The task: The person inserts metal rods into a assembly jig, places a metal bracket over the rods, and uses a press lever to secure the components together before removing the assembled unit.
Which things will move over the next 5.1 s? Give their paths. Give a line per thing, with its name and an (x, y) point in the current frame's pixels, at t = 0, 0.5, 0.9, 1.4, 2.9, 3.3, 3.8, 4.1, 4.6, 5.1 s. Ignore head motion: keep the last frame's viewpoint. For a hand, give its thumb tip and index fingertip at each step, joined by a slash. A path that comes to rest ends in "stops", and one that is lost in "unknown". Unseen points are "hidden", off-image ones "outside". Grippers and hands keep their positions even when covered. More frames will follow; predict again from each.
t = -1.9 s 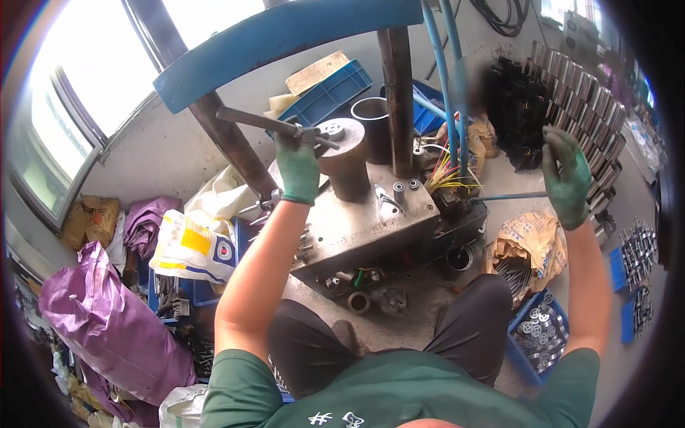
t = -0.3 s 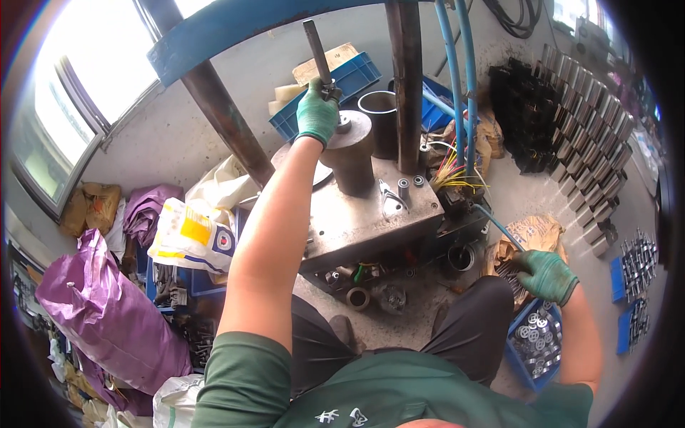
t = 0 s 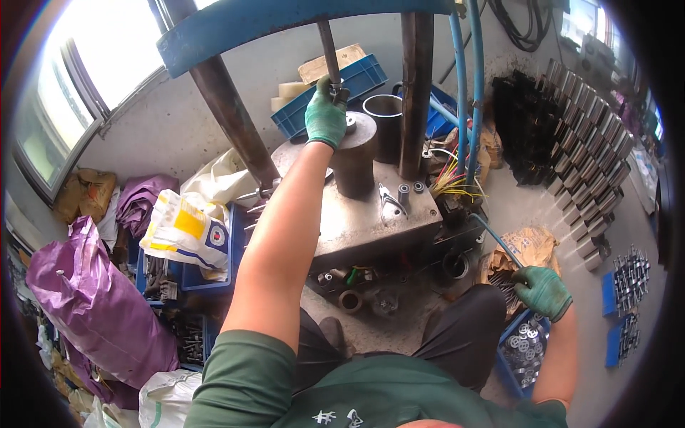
blue press lever with ball knob: (501, 243) (503, 241) (511, 235) (528, 189) (510, 242) (510, 245) (510, 243) (521, 231) (522, 177) (524, 187)
steel sleeve tube: (329, 50) (333, 57) (334, 58) (338, 64) (336, 77) (337, 78) (338, 77) (339, 75) (335, 73) (394, 173)
steel shaft with bearing: (339, 96) (343, 98) (343, 100) (345, 98) (346, 110) (347, 110) (347, 111) (347, 110) (345, 113) (369, 189)
perforated metal wheel: (349, 124) (349, 124) (349, 124) (349, 124) (349, 124) (349, 124) (349, 124) (349, 124) (349, 124) (375, 209)
left hand: (346, 93)/(336, 82) (347, 95)/(338, 86) (349, 97)/(339, 86) (352, 97)/(342, 85) (349, 98)/(349, 97) (349, 99)/(349, 100) (345, 101)/(348, 99) (346, 94)/(350, 96) (345, 97)/(348, 95) (383, 172)/(379, 149)
right hand: (520, 286)/(516, 278) (525, 280)/(522, 273) (539, 250)/(535, 238) (552, 127)/(555, 115) (530, 286)/(526, 277) (529, 290)/(525, 283) (529, 288)/(524, 282) (550, 228)/(547, 217) (533, 98)/(541, 98) (538, 120)/(543, 120)

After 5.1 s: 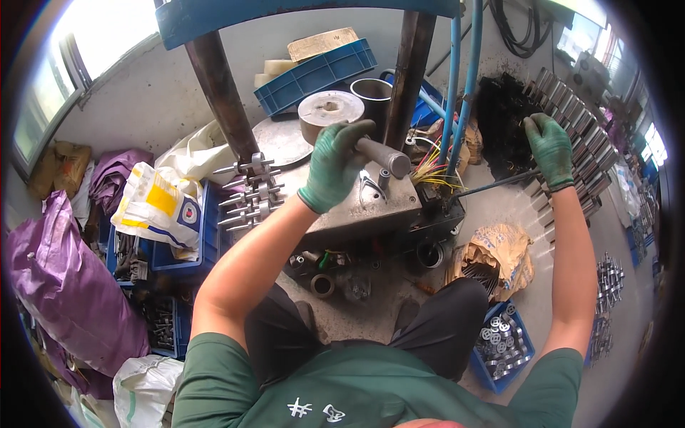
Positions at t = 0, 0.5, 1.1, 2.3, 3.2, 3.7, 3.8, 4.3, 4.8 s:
blue press lever with ball knob: (505, 182) (491, 220) (501, 226) stops
steel sleeve tube: (380, 154) (346, 199) stops
steel shaft with bearing: (349, 171) (365, 245) (368, 248) (254, 185) (251, 180) hidden hidden hidden hidden
perforated metal wheel: (356, 189) (369, 254) (365, 285) (265, 185) (262, 179) hidden hidden hidden hidden
left hand: (368, 152)/(367, 128) (358, 220)/(369, 232) (371, 248)/(376, 256) (232, 179)/(222, 172) (259, 165)/(240, 170) (210, 325)/(206, 329) (225, 344)/(220, 348) (251, 356)/(243, 354) (244, 351)/(244, 353)
right hand: (527, 119)/(531, 120) (491, 239)/(493, 223) (404, 224)/(396, 212) (389, 218)/(384, 209) (390, 223)/(384, 212) (404, 243)/(395, 237) (409, 254)/(401, 250) (416, 237)/(410, 232) (393, 179)/(390, 166)

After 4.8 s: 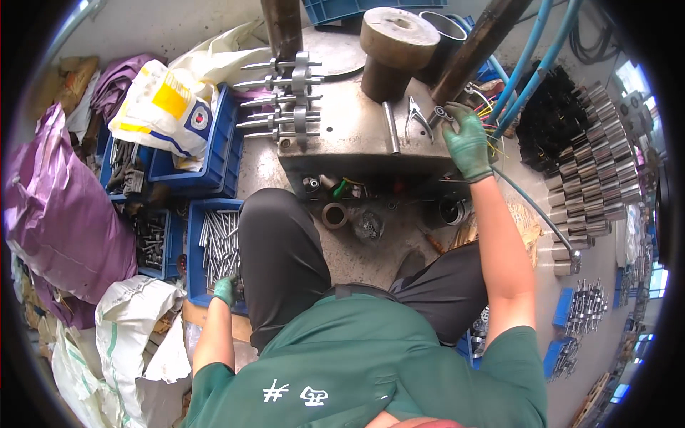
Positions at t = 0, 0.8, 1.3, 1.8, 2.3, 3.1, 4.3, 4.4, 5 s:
steel shaft: hidden (383, 96) (430, 165) (426, 163) (410, 155) (401, 119) hidden hidden hidden
small steel ring bearing: (440, 111) (439, 115) (442, 130) (442, 132) hidden hidden hidden hidden hidden
left hand: (237, 273)/(237, 276) (398, 128)/(401, 107) (424, 200)/(422, 188) (421, 196)/(414, 183) (402, 184)/(404, 173) (396, 163)/(394, 149) (356, 221)/(364, 215) (354, 221)/(361, 214) (352, 226)/(357, 218)
right hand: (449, 124)/(449, 110) (442, 120)/(444, 111) (450, 137)/(444, 121) (455, 134)/(446, 123) (433, 128)/(421, 127) (406, 132)/(395, 128) (470, 358)/(470, 357) (470, 357)/(470, 356) (480, 344)/(478, 354)

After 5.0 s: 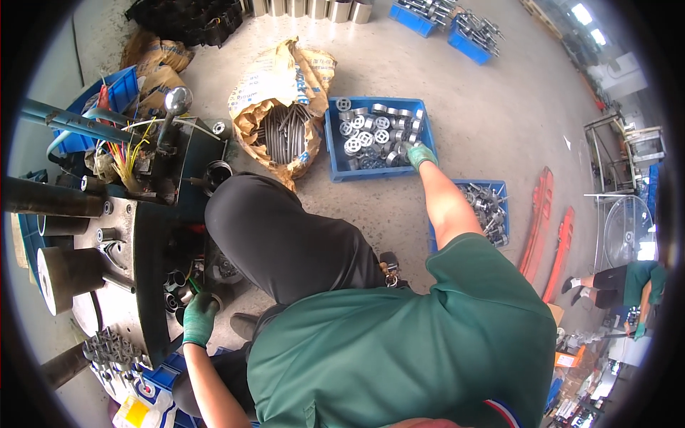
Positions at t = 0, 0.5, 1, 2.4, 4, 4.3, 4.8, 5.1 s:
blue press lever with ball knob: (169, 120) (169, 120) (169, 120) hidden (160, 137) (174, 120) (131, 106) (133, 109)
steel sleeve tube: (119, 282) (119, 282) (119, 282) (119, 282) (107, 282) (65, 330) hidden hidden
steel shaft: hidden hidden hidden (173, 265) (153, 289) (85, 311) (34, 281) (33, 275)
small steel ring bearing: hidden hidden hidden (171, 265) (139, 284) (79, 315) (29, 286) (27, 276)
perforated metal wheel: hidden hidden (422, 158) (49, 288) (41, 290) stops
left hand: (215, 305)/(211, 296) (217, 307)/(213, 300) (218, 303)/(213, 294) (186, 263)/(187, 257) (155, 286)/(147, 280) (80, 307)/(63, 306) unknown
right hand: (401, 144)/(417, 145) (406, 144)/(419, 157) (419, 152)/(424, 165) (62, 297)/(47, 269) (145, 127)/(140, 131) (174, 98)/(158, 95) (63, 92)/(79, 57) (78, 73)/(82, 66)

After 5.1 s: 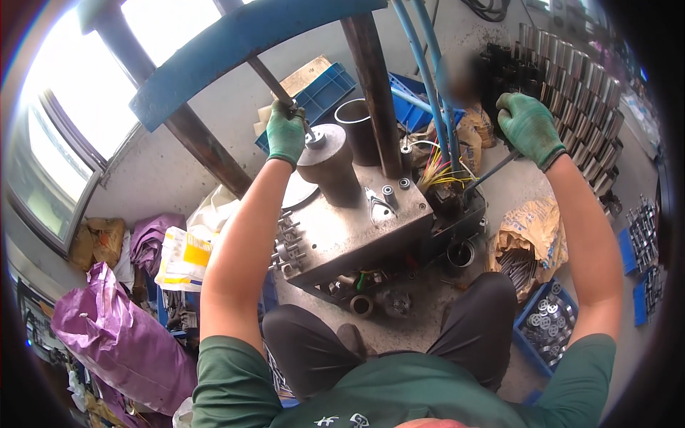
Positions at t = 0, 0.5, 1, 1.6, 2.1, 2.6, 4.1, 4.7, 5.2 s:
blue press lever with ball knob: (496, 169) (507, 204) (503, 211) (502, 228) (507, 228) (512, 162) (506, 224) stops
steel sleeve tube: (269, 80) (278, 72) (284, 70) (290, 70) (300, 80) (305, 88) (306, 94) stops
steel shaft: (302, 120) (305, 121) (306, 116) (306, 107) (312, 113) (316, 116) hidden hidden hidden
small steel ring bearing: (295, 111) (298, 110) (301, 108) (302, 101) (309, 106) (310, 106) hidden hidden hidden
left hand: (301, 111)/(295, 103) (307, 109)/(299, 102) (311, 110)/(300, 102) (314, 112)/(308, 112) (317, 112)/(315, 112) (319, 110)/(320, 111) (312, 106)/(316, 112) (314, 110)/(318, 120) (314, 111)/(317, 120)
right hand: (503, 111)/(502, 107) (533, 209)/(527, 191) (526, 246)/(519, 231) (521, 280)/(523, 278) (527, 274)/(528, 269) (513, 95)/(514, 77) (527, 277)/(529, 272) (532, 263)/(529, 258) (532, 264)/(527, 259)

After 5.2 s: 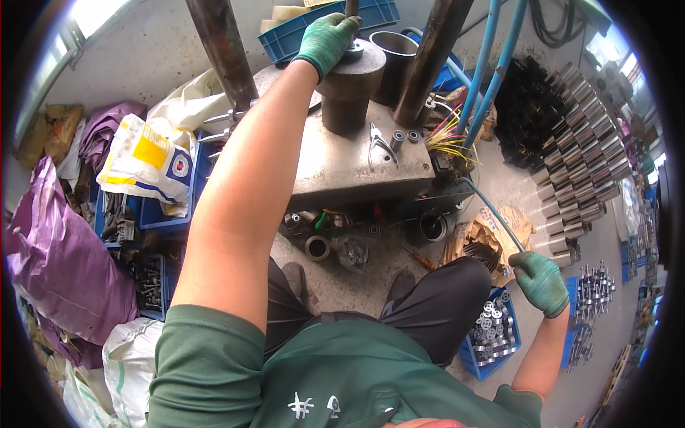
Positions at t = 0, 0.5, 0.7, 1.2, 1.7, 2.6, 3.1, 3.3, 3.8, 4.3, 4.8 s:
blue press lever with ball knob: (500, 218) (501, 220) (504, 214) (521, 163) (521, 162) (498, 200) (518, 215) stops
steel sleeve tube: (352, 7) (354, 8) (350, 7) (348, 2) outside (376, 139) (355, 158) stops
steel shaft: hidden hidden hidden hidden (348, 38) (383, 198) (364, 207) (363, 221) (278, 191) (241, 152) (246, 150)
perforated metal wheel: (354, 51) (354, 51) (354, 51) (354, 51) (349, 51) (385, 220) (368, 216) (367, 233) (302, 201) (257, 158) (255, 150)
left hand: (360, 21)/(356, 32) (361, 22)/(356, 30) (357, 22)/(355, 22) (355, 21)/(355, 21) (338, 15)/(342, 14) (379, 177)/(390, 190) (360, 184)/(371, 193) (362, 196)/(373, 210) (267, 178)/(275, 175) (218, 148)/(225, 140) (216, 146)/(221, 149)
right hand: (518, 272)/(513, 265) (519, 271)/(514, 262) (530, 247)/(528, 235) (563, 107)/(567, 103) (558, 105)/(561, 105) (500, 223)/(508, 209) (405, 189)/(405, 181) (411, 180)/(410, 172) (404, 197)/(401, 188) (396, 195)/(395, 187) (396, 201)/(391, 191)

